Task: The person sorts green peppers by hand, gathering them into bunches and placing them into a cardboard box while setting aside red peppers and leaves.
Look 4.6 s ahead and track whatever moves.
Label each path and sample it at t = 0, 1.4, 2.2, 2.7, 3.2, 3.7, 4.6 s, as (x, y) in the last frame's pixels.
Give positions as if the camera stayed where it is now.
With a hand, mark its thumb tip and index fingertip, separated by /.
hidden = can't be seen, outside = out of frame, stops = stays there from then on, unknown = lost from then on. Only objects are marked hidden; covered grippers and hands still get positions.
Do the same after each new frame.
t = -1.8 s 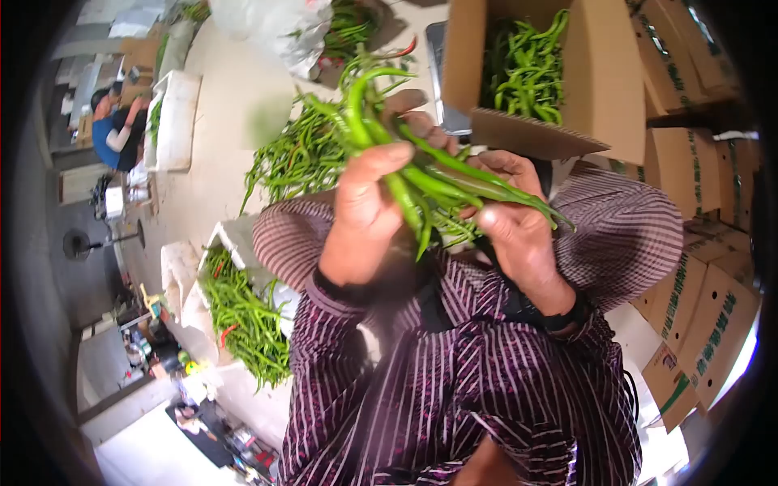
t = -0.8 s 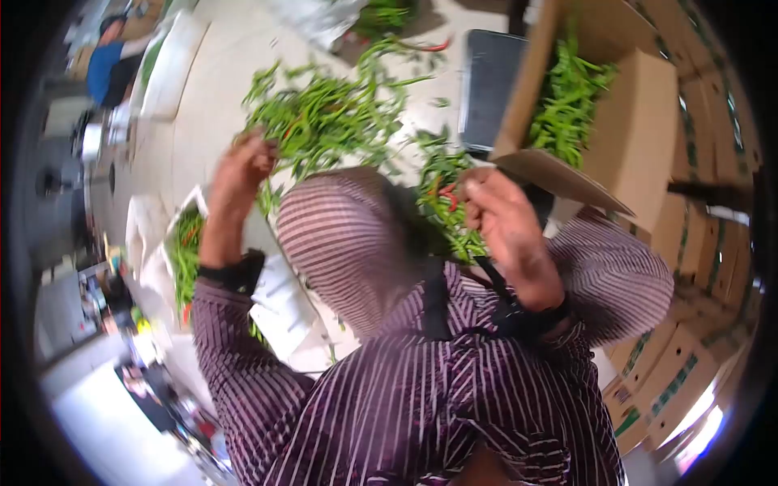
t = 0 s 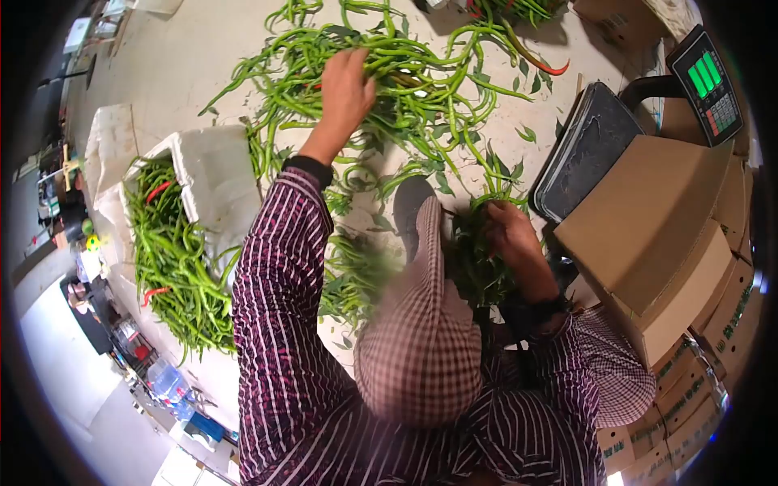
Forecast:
bunch of green peppers: hidden hidden (444, 92) (442, 124) (434, 52) (405, 46) (546, 362)
curved green pepper: hidden hidden hidden hidden hidden (531, 28) (712, 333)
left hand: (368, 78)/(367, 51) (493, 60)/(485, 44) (426, 79)/(449, 77) (430, 113)/(451, 111) (432, 71)/(435, 47) (390, 45)/(412, 22) (577, 375)/(602, 308)
right hand: (492, 208)/(486, 206) (505, 202)/(500, 201) (502, 207)/(499, 206) (502, 207)/(498, 205) (500, 203)/(491, 202) (523, 208)/(512, 198) (712, 348)/(700, 314)

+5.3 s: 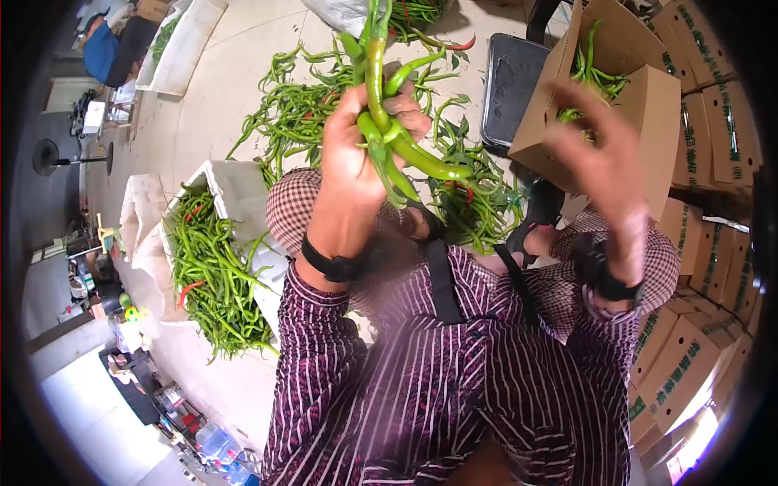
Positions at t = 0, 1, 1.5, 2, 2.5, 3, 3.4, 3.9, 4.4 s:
bunch of green peppers: (383, 115) (429, 103) (448, 119) (453, 121) (418, 103) (492, 149) (429, 97) (461, 106) (476, 115)
small bunch of green peppers: hidden hidden hidden hidden (551, 127) (542, 134) (611, 114) (682, 103) (617, 97)
left hand: (368, 86)/(388, 75) (417, 92)/(445, 71) (443, 96)/(456, 88) (443, 95)/(455, 90) (428, 88)/(428, 78) (513, 152)/(519, 131) (455, 98)/(455, 77) (473, 110)/(466, 83) (482, 96)/(496, 83)
right hand: (545, 135)/(556, 86) (483, 163)/(480, 140) (459, 174)/(462, 146) (476, 179)/(483, 152) (558, 148)/(537, 130) (520, 157)/(505, 142) (586, 135)/(571, 105) (683, 86)/(671, 70) (604, 145)/(579, 136)

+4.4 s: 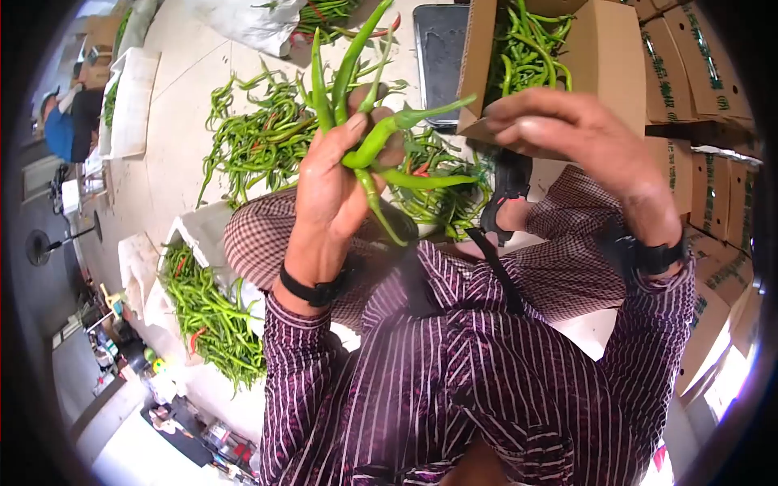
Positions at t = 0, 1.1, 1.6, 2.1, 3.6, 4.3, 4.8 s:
bunch of green peppers: (362, 134) (460, 123) (503, 108) (610, 64) (549, 63) hidden hidden
left hand: (356, 115)/(378, 88) (319, 124)/(332, 92) (451, 203)/(446, 152) (493, 239)/(481, 168) (366, 166)/(367, 163) (288, 167)/(283, 153) (286, 151)/(288, 146)
right hand: (524, 126)/(497, 116) (465, 137)/(448, 99) (518, 123)/(493, 81) (635, 74)/(603, 43) (542, 117)/(527, 105) (528, 171)/(518, 152) (367, 158)/(372, 162)

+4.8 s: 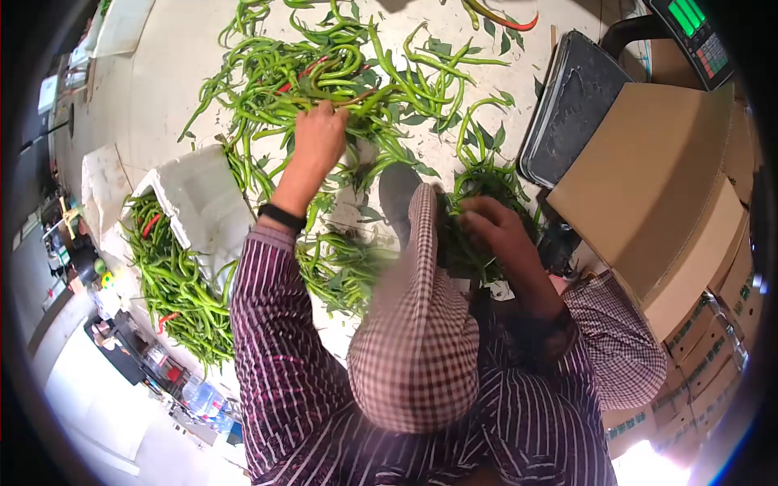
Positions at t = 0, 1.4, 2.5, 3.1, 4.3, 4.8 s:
yellow-green pepper: (350, 102) (526, 120) (516, 128) (523, 129) (532, 135) (513, 136)
bunch of green peppers: hidden (440, 119) (417, 72) (433, 69) (484, 92) (480, 83)
left hand: (336, 125)/(341, 118) (447, 133)/(444, 125) (428, 84)/(406, 85) (436, 79)/(422, 75) (481, 104)/(478, 91) (493, 101)/(491, 91)
right hand: (472, 215)/(464, 209) (521, 160)/(519, 160) (507, 158)/(503, 157) (512, 157)/(507, 156) (520, 154)/(515, 154) (503, 131)/(495, 130)

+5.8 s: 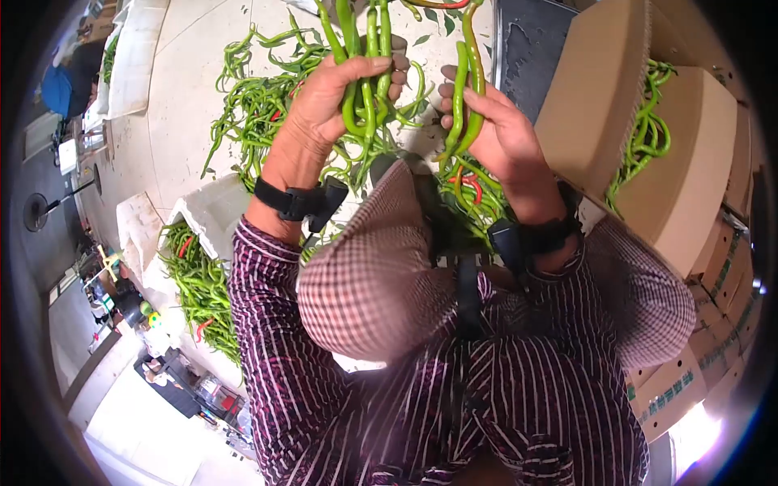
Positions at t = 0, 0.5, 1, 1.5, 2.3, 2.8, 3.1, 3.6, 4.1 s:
yellow-green pepper: (477, 79) (541, 127) (597, 278) (548, 248) (521, 208) (525, 189) hidden hidden hidden
bunch of green peppers: (365, 67) (245, 177) (301, 324) (469, 292) (505, 258) (507, 232) (515, 243) (529, 243) (542, 250)
left hand: (387, 61)/(399, 47) (258, 139)/(303, 74) (336, 342)/(363, 251) (452, 279)/(478, 223) (458, 280)/(510, 227) (492, 277)/(501, 220) (494, 283)/(499, 239) (393, 352)/(389, 328) (469, 313)/(465, 278)
right hand: (471, 90)/(448, 74) (558, 147)/(488, 120) (528, 361)/(499, 283) (536, 276)/(499, 247) (483, 290)/(492, 221) (484, 271)/(484, 212) (510, 274)/(489, 222) (545, 265)/(499, 217) (566, 250)/(523, 223)

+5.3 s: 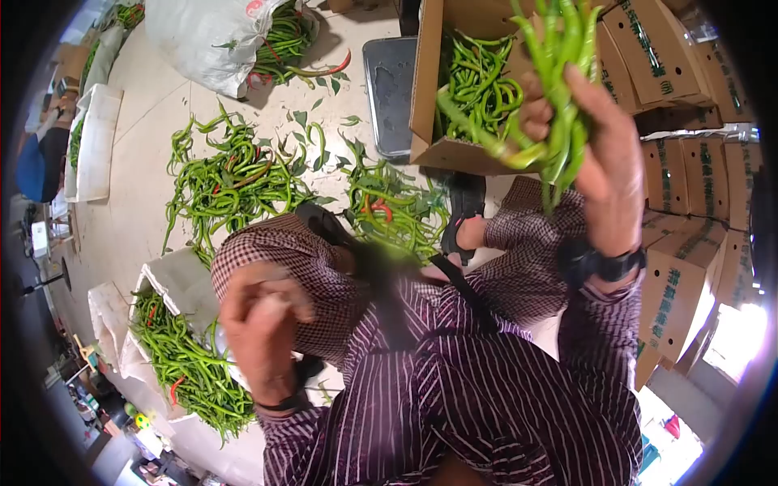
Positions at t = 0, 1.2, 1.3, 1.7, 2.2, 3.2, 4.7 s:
brownish pepper: (252, 177) (252, 177) (252, 177) (263, 175) (257, 156) (259, 146) (305, 119)
red pepper: hidden (223, 167) (223, 167) (223, 167) (223, 167) (223, 167) (293, 101)
left hand: (275, 299)/(275, 270) (235, 198)/(226, 192) (241, 202)/(236, 195) (257, 194)/(256, 189) (218, 170)/(217, 163) (237, 196)/(230, 190) (251, 143)/(262, 140)
right hand: (572, 65)/(530, 63) (310, 195)/(311, 201) (308, 188)/(307, 194) (295, 187)/(297, 193) (290, 167)/(289, 170) (279, 170)/(279, 169) (320, 135)/(317, 139)

